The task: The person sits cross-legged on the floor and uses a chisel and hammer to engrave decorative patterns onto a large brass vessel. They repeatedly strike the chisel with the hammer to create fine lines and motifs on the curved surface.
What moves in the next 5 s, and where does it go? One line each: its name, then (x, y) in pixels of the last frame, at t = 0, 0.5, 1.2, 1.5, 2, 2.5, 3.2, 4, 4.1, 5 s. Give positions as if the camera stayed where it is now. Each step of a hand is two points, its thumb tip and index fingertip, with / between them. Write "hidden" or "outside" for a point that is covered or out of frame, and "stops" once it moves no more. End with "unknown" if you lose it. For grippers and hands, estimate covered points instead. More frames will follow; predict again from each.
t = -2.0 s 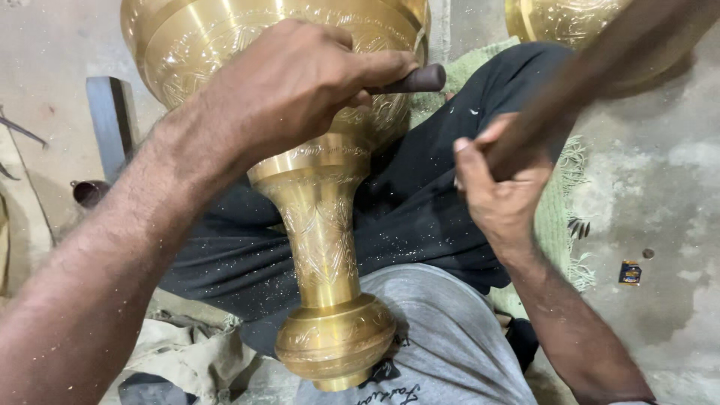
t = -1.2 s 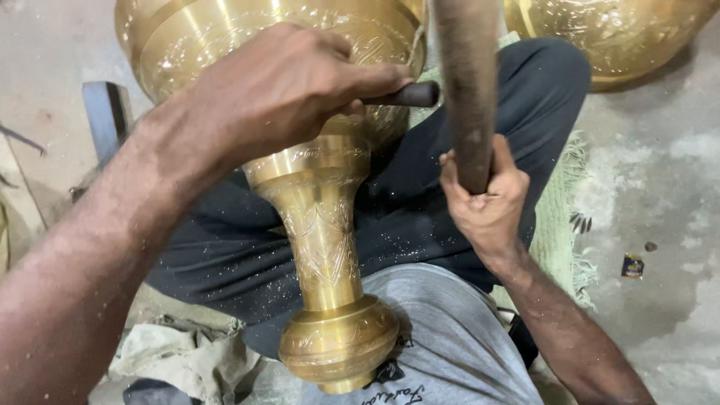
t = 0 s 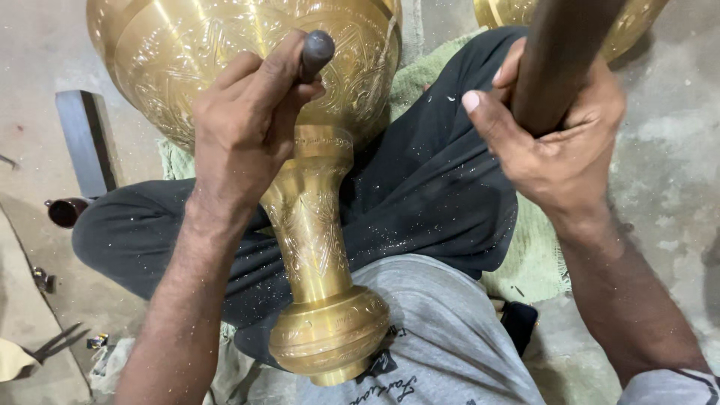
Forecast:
large engraved brass vessel: (295, 124) (295, 124) (295, 124) (282, 131) (297, 125) (292, 113) (295, 114) (295, 114) (295, 114) (313, 117)
dark metal chisel: (312, 58) (315, 57) (157, 238) (260, 273) (261, 276) (268, 262) (334, 45) (344, 57) (344, 59) (275, 277)
flat wooden mallet stick: (568, 45) (492, 48) (491, 37) outside outside outside (532, 31) (411, 20) (406, 15) outside
left hand: (313, 82)/(304, 34) (309, 89)/(300, 46) (190, 229)/(156, 223) (268, 273)/(251, 259) (274, 276)/(251, 262) (282, 257)/(260, 243) (344, 73)/(342, 0) (337, 91)/(338, 31) (339, 91)/(338, 40) (292, 280)/(263, 257)
right hand: (476, 104)/(505, 94) (477, 98)/(487, 77) (439, 67)/(455, 37) (418, 5)/outside outside (433, 4)/outside (501, 128)/(509, 116) (514, 71)/(519, 44) (513, 62)/(522, 36) outside

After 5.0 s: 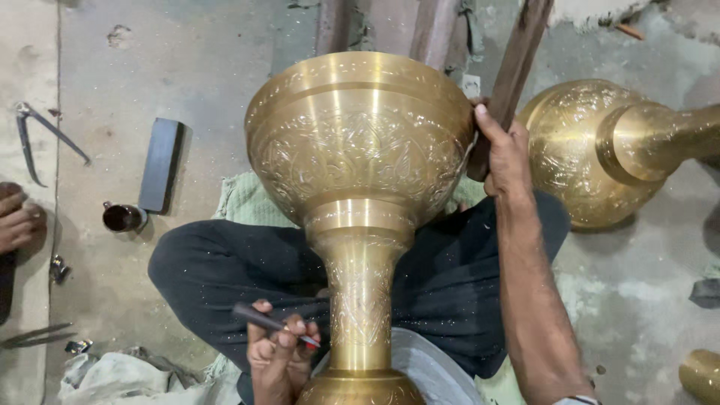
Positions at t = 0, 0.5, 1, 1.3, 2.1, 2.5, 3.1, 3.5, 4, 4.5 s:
dark metal chisel: (273, 324) (311, 295) (337, 285) (321, 146) (415, 92) (420, 91) (424, 91) (427, 96) stops
flat wooden mallet stick: (512, 79) (521, 97) (513, 132) (636, 43) outside outside (497, 44) (490, 52) (497, 45) (494, 42)
left hand: (290, 332)/(268, 301) (330, 304)/(309, 278) (357, 300)/(344, 269) (335, 164)/(328, 127) (397, 121)/(411, 73) (397, 122)/(417, 73) (404, 125)/(421, 75) (408, 128)/(424, 87) (393, 126)/(427, 78) (394, 129)/(422, 85)
right hand: (481, 107)/(476, 100) (495, 106)/(473, 100) (488, 131)/(469, 123) (553, 124)/(558, 107) (616, 109)/(606, 71) (577, 102)/(575, 83) (579, 119)/(585, 89) (573, 129)/(581, 101) (587, 125)/(590, 95) (576, 118)/(580, 99)

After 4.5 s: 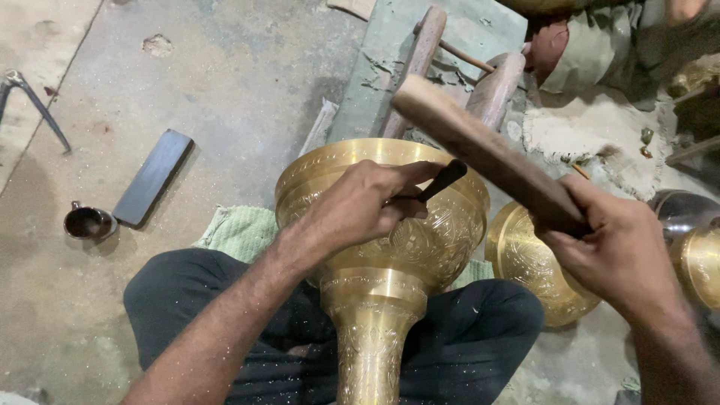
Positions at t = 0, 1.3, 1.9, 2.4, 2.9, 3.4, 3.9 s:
dark metal chisel: (440, 182) (436, 189) (432, 193) (430, 197) (428, 195) (424, 199) (421, 190)
flat wooden mallet stick: (492, 155) (629, 112) (482, 172) (479, 173) (481, 169) (472, 176) (673, 137)
left hand: (401, 203)/(435, 174) (407, 210)/(440, 174) (399, 208)/(438, 178) (400, 214)/(437, 181) (406, 217)/(433, 181) (411, 221)/(429, 182) (418, 219)/(426, 173)
right hand: (549, 231)/(553, 217) (547, 212)/(566, 200) (560, 247)/(565, 214) (557, 248)/(566, 223) (559, 246)/(562, 214) (550, 234)/(559, 207) (621, 205)/(636, 204)

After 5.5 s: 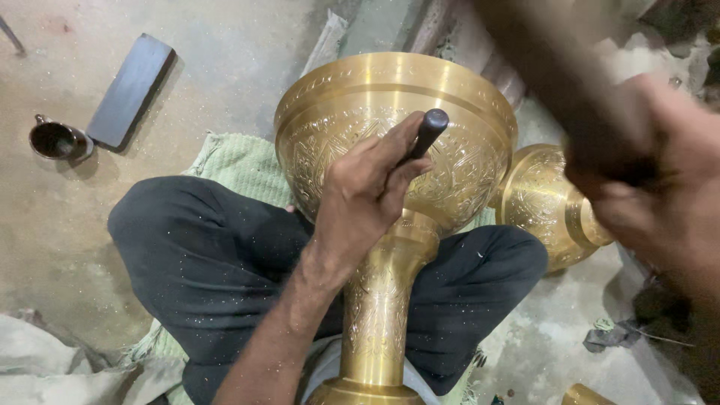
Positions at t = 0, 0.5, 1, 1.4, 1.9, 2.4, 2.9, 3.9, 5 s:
dark metal chisel: (424, 136) (412, 139) (411, 134) (418, 135) (418, 146) (415, 159) (412, 158) (417, 160) (458, 162)
flat wooden mallet stick: (557, 73) (457, 66) (645, 69) (625, 71) (520, 76) (444, 124) (448, 126) (433, 118) (684, 146)
left hand: (425, 164)/(425, 123) (417, 160)/(412, 131) (416, 155)/(405, 110) (421, 161)/(413, 120) (425, 164)/(420, 130) (426, 166)/(414, 133) (428, 168)/(418, 144) (430, 173)/(416, 131) (444, 180)/(466, 137)
right hand: (579, 176)/(580, 138) (565, 164)/(584, 117) (628, 157)/(609, 128) (602, 152)/(605, 118) (572, 155)/(569, 119) (571, 177)/(574, 146) (575, 189)/(582, 150) (568, 187)/(569, 144) (584, 200)/(608, 188)

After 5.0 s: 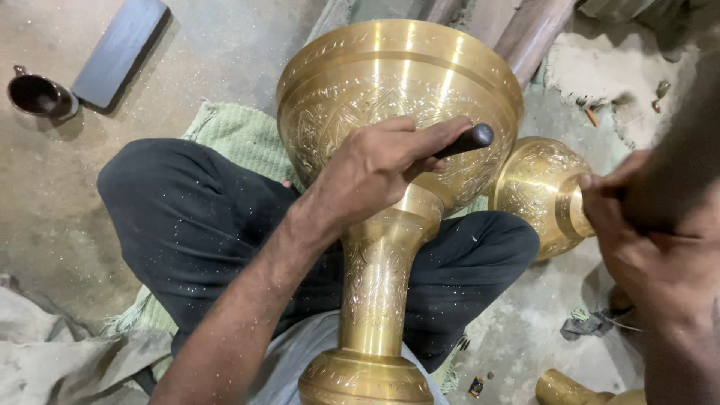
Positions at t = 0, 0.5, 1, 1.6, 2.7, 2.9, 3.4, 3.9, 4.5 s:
dark metal chisel: (459, 143) (466, 146) (485, 156) (490, 168) (494, 188) (495, 152) (407, 42) (424, 87) (426, 90)
flat wooden mallet stick: (681, 135) (687, 223) (651, 220) (626, 252) (618, 224) (628, 269) (594, 248) (675, 133) (585, 37)
left hand: (443, 161)/(470, 118) (441, 160)/(472, 125) (454, 166)/(494, 142) (458, 167)/(508, 154) (467, 170)/(511, 173) (465, 155)/(517, 143) (404, 82)/(408, 15) (417, 117)/(421, 64) (415, 118)/(428, 68)
right hand: (580, 187)/(604, 175) (602, 221)/(623, 212) (571, 219)/(591, 219) (573, 228)/(591, 235) (547, 231)/(553, 231) (578, 243)/(620, 242) (506, 257)/(519, 254) (594, 219)/(598, 214) (625, 154)/(623, 118)

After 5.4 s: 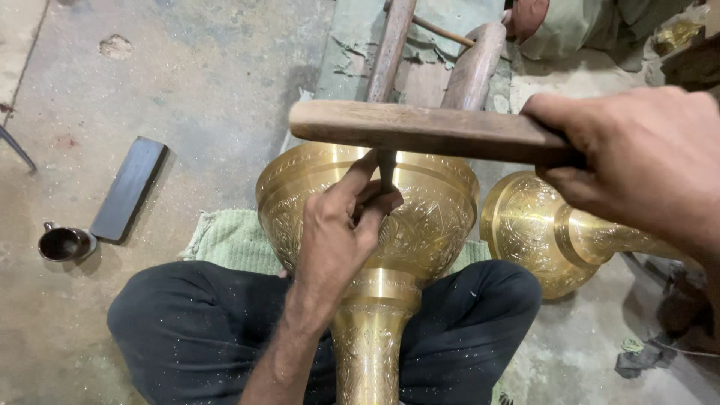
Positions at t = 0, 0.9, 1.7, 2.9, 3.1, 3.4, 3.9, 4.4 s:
dark metal chisel: (387, 169) (390, 174) (393, 171) (392, 177) (391, 179) (389, 183) stops
flat wooden mallet stick: (439, 132) (424, 119) (421, 114) (454, 137) (434, 89) (595, 83) (438, 147) (414, 142)
left hand: (376, 194)/(379, 156) (388, 203)/(384, 163) (389, 197)/(388, 153) (382, 202)/(386, 162) (387, 204)/(388, 166) (395, 205)/(386, 161) (384, 197)/(383, 161) (395, 205)/(387, 164)
right hand: (555, 162)/(556, 147) (539, 164)/(528, 134) (548, 170)/(547, 144) (572, 168)/(566, 141) (550, 167)/(543, 134) (547, 135)/(565, 104) (567, 182)/(550, 145) (546, 185)/(543, 147)

